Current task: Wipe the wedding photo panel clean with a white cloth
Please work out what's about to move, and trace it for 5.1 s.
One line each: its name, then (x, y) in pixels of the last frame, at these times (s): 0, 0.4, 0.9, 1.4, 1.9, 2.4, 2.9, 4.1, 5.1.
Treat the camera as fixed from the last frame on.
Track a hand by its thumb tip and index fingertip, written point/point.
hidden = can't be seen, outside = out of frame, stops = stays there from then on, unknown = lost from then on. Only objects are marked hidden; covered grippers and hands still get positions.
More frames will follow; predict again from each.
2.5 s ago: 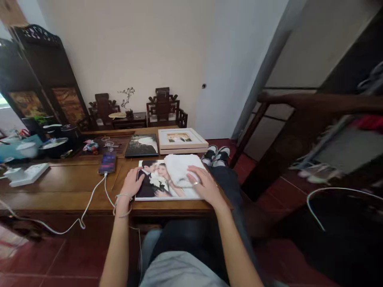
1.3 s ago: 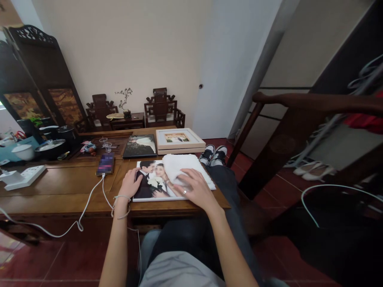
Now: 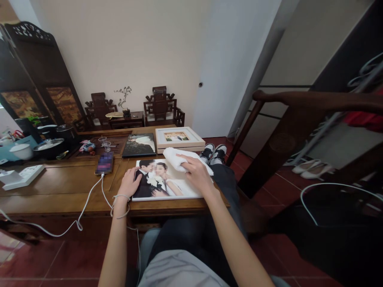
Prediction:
white cloth: (184, 160) (184, 163) (183, 157) (183, 158) (181, 152) (180, 158) (183, 176) (193, 198) (189, 184)
left hand: (140, 175)/(140, 168) (140, 175)/(140, 169) (140, 174)/(144, 167) (140, 174)/(144, 168) (140, 174)/(145, 168) (140, 174)/(146, 168) (148, 176)/(148, 169) stops
right hand: (190, 171)/(176, 168) (190, 174)/(177, 174) (190, 168)/(172, 162) (191, 168)/(173, 161) (188, 161)/(174, 158) (187, 170)/(172, 165) (204, 194)/(181, 186) (218, 220)/(191, 219) (209, 206)/(185, 201)

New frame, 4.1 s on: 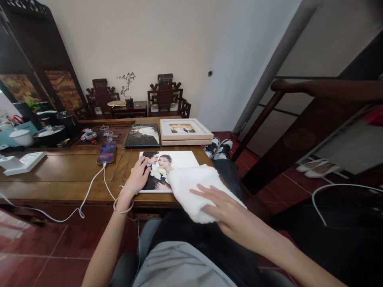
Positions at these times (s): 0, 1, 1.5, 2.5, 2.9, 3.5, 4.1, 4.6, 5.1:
white cloth: (199, 191) (195, 177) (189, 158) (188, 155) (193, 180) (185, 151) (196, 183) (187, 157) (197, 179)
right hand: (225, 215)/(196, 213) (216, 200)/(190, 194) (200, 172)/(182, 165) (195, 169)/(178, 164) (209, 202)/(181, 193) (193, 163)/(177, 158) (220, 206)/(191, 199) (199, 173)/(181, 165) (216, 201)/(189, 195)

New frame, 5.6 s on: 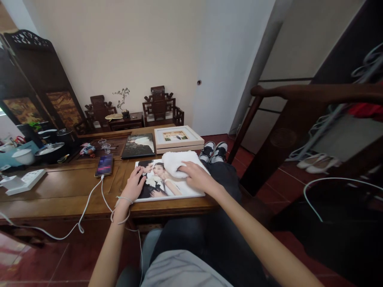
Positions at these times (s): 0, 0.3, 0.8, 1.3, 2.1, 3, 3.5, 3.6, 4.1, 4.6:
white cloth: (181, 163) (184, 173) (184, 175) (182, 164) (181, 164) (183, 178) (177, 156) (178, 159) (190, 184) (176, 156)
right hand: (191, 177)/(175, 171) (201, 190)/(181, 185) (203, 190)/(182, 186) (194, 178)/(177, 173) (195, 177)/(180, 174) (203, 196)/(182, 191) (187, 167)/(173, 164) (189, 172)/(175, 169) (211, 202)/(190, 198) (187, 165)/(173, 164)

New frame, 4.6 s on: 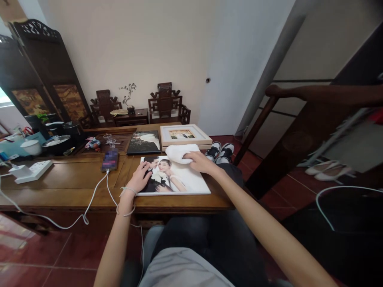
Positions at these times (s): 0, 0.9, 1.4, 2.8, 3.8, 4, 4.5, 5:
white cloth: (183, 154) (184, 164) (184, 162) (193, 183) (191, 175) (196, 191) (184, 158) (192, 185)
right hand: (194, 163)/(179, 162) (197, 178)/(181, 174) (197, 176)/(181, 173) (210, 203)/(188, 198) (206, 193)/(187, 189) (215, 212)/(193, 210) (183, 169)/(175, 164) (199, 208)/(190, 208)

